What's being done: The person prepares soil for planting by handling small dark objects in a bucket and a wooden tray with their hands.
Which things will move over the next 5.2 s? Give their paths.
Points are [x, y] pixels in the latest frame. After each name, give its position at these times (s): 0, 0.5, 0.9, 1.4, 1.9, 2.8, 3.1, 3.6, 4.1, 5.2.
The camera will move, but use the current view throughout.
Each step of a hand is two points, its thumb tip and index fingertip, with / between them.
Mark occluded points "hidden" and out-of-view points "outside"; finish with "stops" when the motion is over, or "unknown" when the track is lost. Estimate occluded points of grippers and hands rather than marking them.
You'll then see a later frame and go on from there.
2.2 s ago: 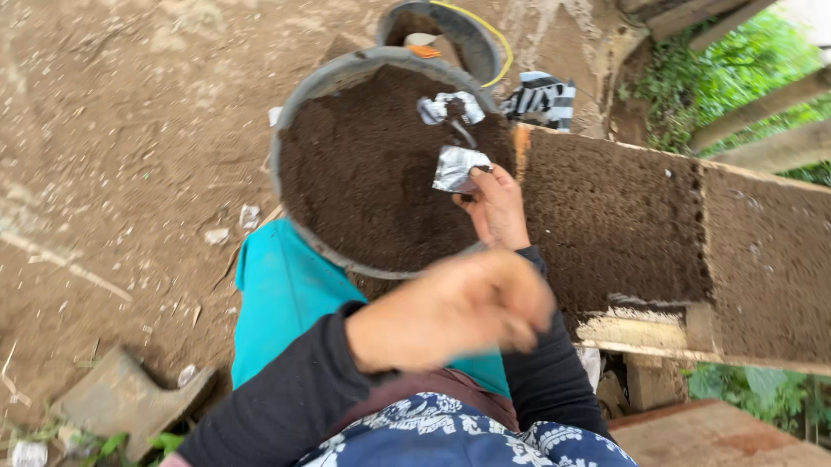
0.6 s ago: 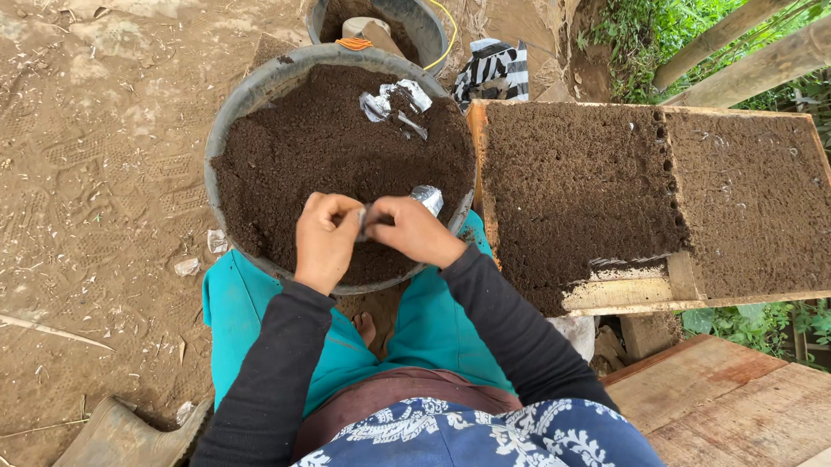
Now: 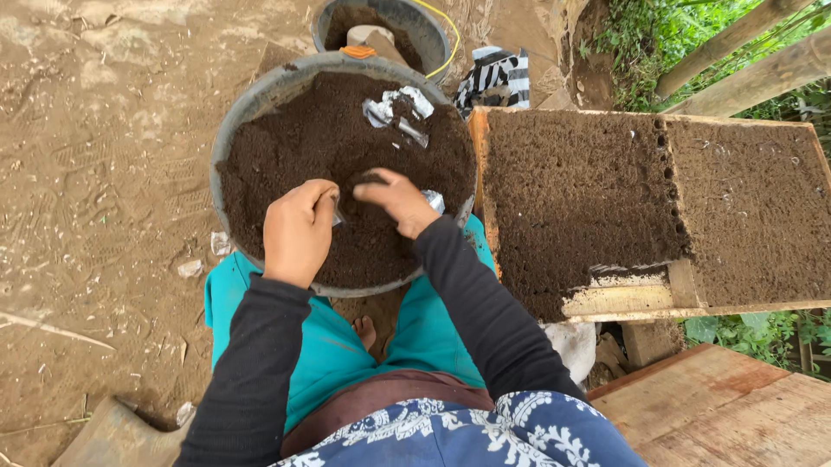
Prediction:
small clear plastic seedling bag: [336, 214] [368, 209] [370, 206] [350, 218] [354, 224] [546, 225] [623, 277] hidden hidden hidden
small clear plastic seedling bag: [432, 201] [432, 201] [432, 201] [432, 201] [432, 201] [432, 201] [432, 201] [432, 201] [413, 203] [418, 217]
left hand: [325, 195]/[335, 187] [366, 217]/[366, 205] [368, 210]/[383, 202] [326, 187]/[346, 201] [311, 191]/[340, 208] [349, 212]/[362, 202] [319, 208]/[325, 217] [328, 213]/[334, 211] [330, 229]/[340, 232] [392, 223]/[396, 230]
right hand: [358, 191]/[362, 174] [391, 174]/[391, 150] [398, 224]/[386, 217] [388, 240]/[395, 220] [385, 155]/[394, 137] [538, 225]/[548, 223] [623, 280]/[631, 285] [584, 249]/[586, 243] [413, 209]/[418, 193] [413, 188]/[412, 188]

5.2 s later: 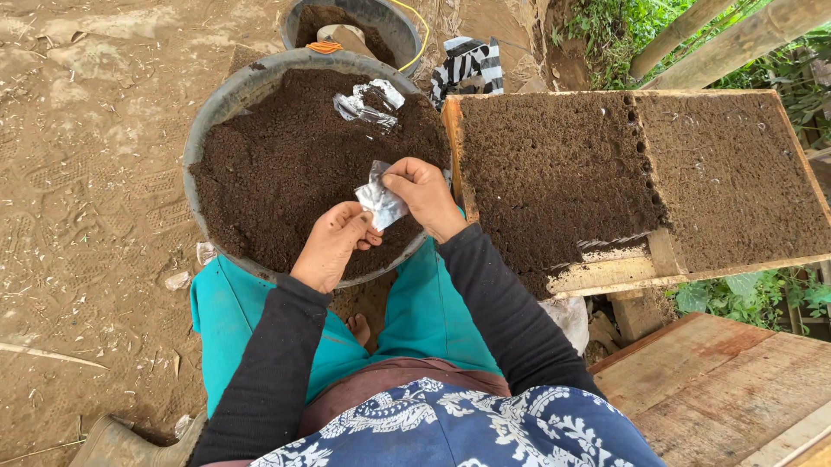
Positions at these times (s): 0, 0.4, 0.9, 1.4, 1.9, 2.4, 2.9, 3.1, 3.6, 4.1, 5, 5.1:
small clear plastic seedling bag: hidden [361, 201] [350, 210] [353, 209] [301, 201] [323, 209] [345, 207] [346, 206] [333, 199] [286, 202] [315, 209] [310, 210]
small clear plastic seedling bag: [382, 197] [404, 179] stops
left hand: [367, 212]/[372, 219] [349, 210]/[348, 229] [343, 205]/[351, 225] [346, 217]/[342, 203] [279, 200]/[275, 177] [316, 200]/[318, 183] [344, 218]/[349, 217] [343, 212]/[354, 212] [321, 193]/[332, 188] [260, 173]/[280, 185] [275, 192]/[305, 190] [277, 189]/[304, 190]
right hand: [386, 178]/[385, 177] [385, 179]/[394, 155] [362, 206]/[359, 195] [368, 211]/[359, 204] [337, 223]/[336, 201] [359, 143]/[353, 130] [355, 169]/[353, 145] [366, 190]/[352, 179] [347, 219]/[341, 212] [334, 172]/[341, 144] [325, 172]/[316, 153] [338, 193]/[315, 182]

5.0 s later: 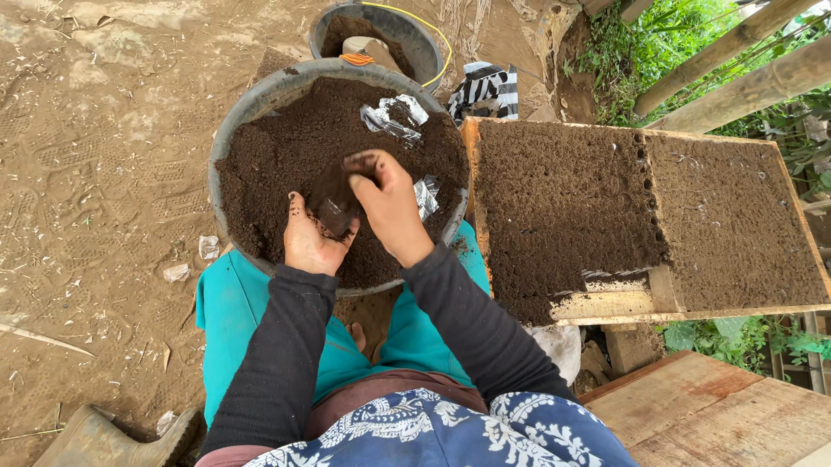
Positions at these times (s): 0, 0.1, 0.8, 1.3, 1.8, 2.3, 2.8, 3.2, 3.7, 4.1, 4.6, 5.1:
small clear plastic seedling bag: [334, 214] [331, 214] [334, 215] [352, 204] [616, 273] hidden hidden hidden hidden hidden hidden hidden
small clear plastic seedling bag: hidden hidden hidden hidden hidden hidden hidden hidden [381, 238] [378, 230] [352, 209] [345, 200]
small clear plastic seedling bag: [426, 196] [426, 196] [426, 196] [426, 196] [426, 196] [426, 196] [420, 195] [391, 203] [410, 212] stops
left hand: [297, 193]/[325, 193] [300, 191]/[325, 194] [300, 188]/[322, 206] [312, 181]/[331, 188] [315, 191]/[324, 204] [310, 197]/[319, 201] [308, 209]/[317, 218] [327, 220]/[333, 222] [378, 226]/[379, 247] [362, 231]/[371, 229] [334, 199]/[339, 189] [329, 183]/[337, 172]
right hand: [354, 179]/[347, 160] [363, 201]/[341, 188] [350, 174]/[355, 152] [354, 213]/[365, 194] [610, 267]/[619, 269] [590, 267]/[588, 276] [414, 220]/[413, 216] [410, 201]/[410, 199] [394, 236]/[392, 229] [378, 248]/[385, 213] [380, 163]/[384, 150] [354, 176]/[358, 167]

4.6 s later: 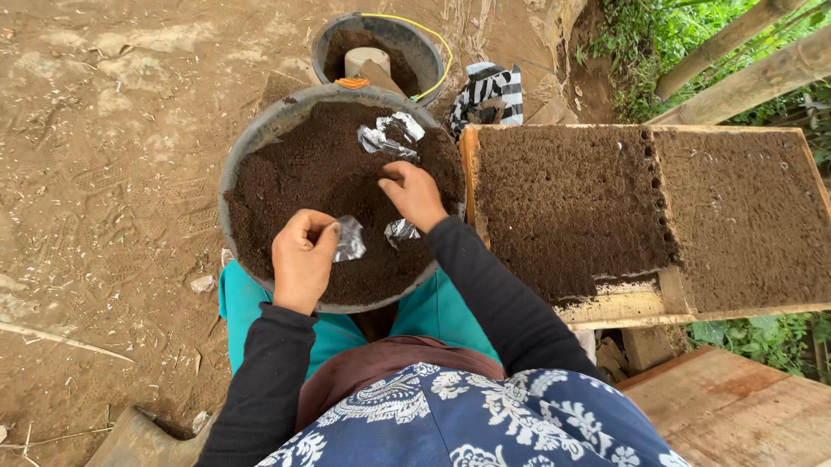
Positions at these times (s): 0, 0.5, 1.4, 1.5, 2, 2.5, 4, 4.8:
small clear plastic seedling bag: [347, 239] [341, 229] [360, 211] [367, 217] [332, 213] [346, 223] [607, 287] hidden
left hand: [329, 230]/[334, 221] [324, 214]/[333, 202] [361, 203]/[370, 207] [358, 200]/[367, 204] [313, 178]/[332, 198] [306, 205]/[333, 215] [292, 201]/[298, 215] [285, 219]/[300, 228]
right hand: [376, 187]/[380, 172] [353, 199]/[357, 188] [387, 229]/[374, 224] [380, 233]/[371, 221] [363, 264]/[379, 231] [366, 162]/[373, 148] [605, 290]/[607, 287] [403, 249]/[404, 246]

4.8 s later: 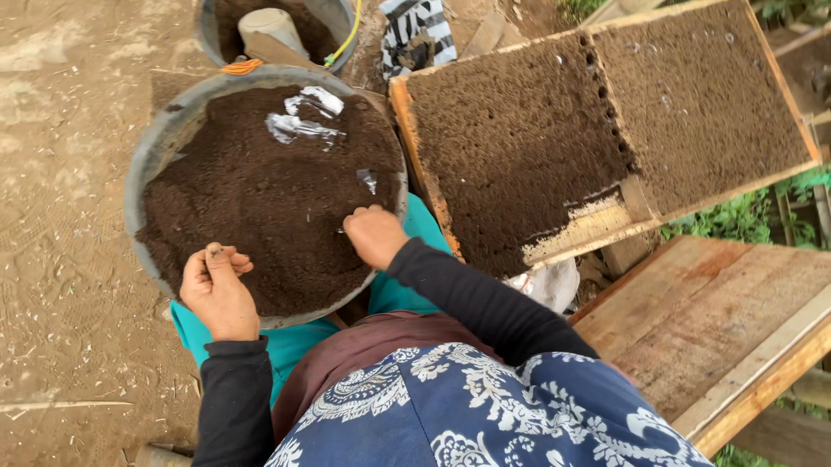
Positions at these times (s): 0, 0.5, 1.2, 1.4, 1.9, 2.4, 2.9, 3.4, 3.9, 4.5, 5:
small clear plastic seedling bag: [344, 230] [300, 211] [290, 238] [298, 238] [232, 242] [270, 231] [298, 223] [277, 242] [252, 241] [272, 232] [414, 172]
left hand: [212, 248]/[233, 252] [281, 233]/[284, 225] [282, 234]/[289, 235] [283, 240]/[277, 227] [193, 237]/[204, 218] [283, 234]/[294, 232] [300, 237]/[301, 223] [238, 214]/[256, 212] [205, 214]/[236, 228] [215, 226]/[261, 215] [249, 204]/[279, 209]
right hand: [355, 236]/[356, 233] [313, 211]/[326, 217] [294, 246]/[287, 224] [295, 245]/[289, 239] [295, 233]/[290, 208] [271, 161]/[271, 140] [292, 209]/[275, 189] [291, 247]/[276, 235] [277, 229]/[274, 209] [239, 208]/[235, 183] [408, 179]/[418, 167]

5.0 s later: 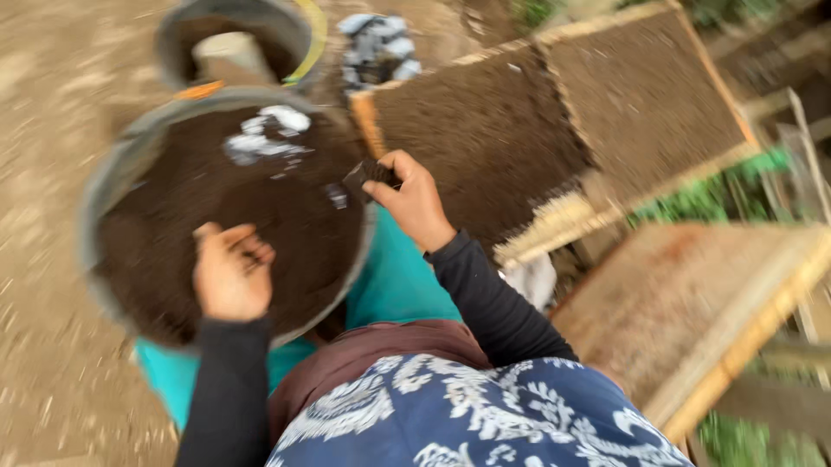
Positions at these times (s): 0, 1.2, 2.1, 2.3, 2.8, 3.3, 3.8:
small clear plastic seedling bag: [336, 196] [336, 196] [266, 224] [264, 234] [256, 264] [235, 259] [187, 267]
left hand: [205, 232]/[237, 233] [206, 263]/[224, 266] [157, 290]/[188, 289] [164, 286]/[192, 286] [256, 260]/[263, 266] [236, 268]/[230, 260] [175, 271]/[180, 260]
right hand: [365, 185]/[373, 173] [411, 178]/[410, 177] [289, 239]/[279, 225] [281, 251]/[280, 242] [263, 243]/[258, 235] [249, 254]/[239, 252] [196, 249]/[199, 252]

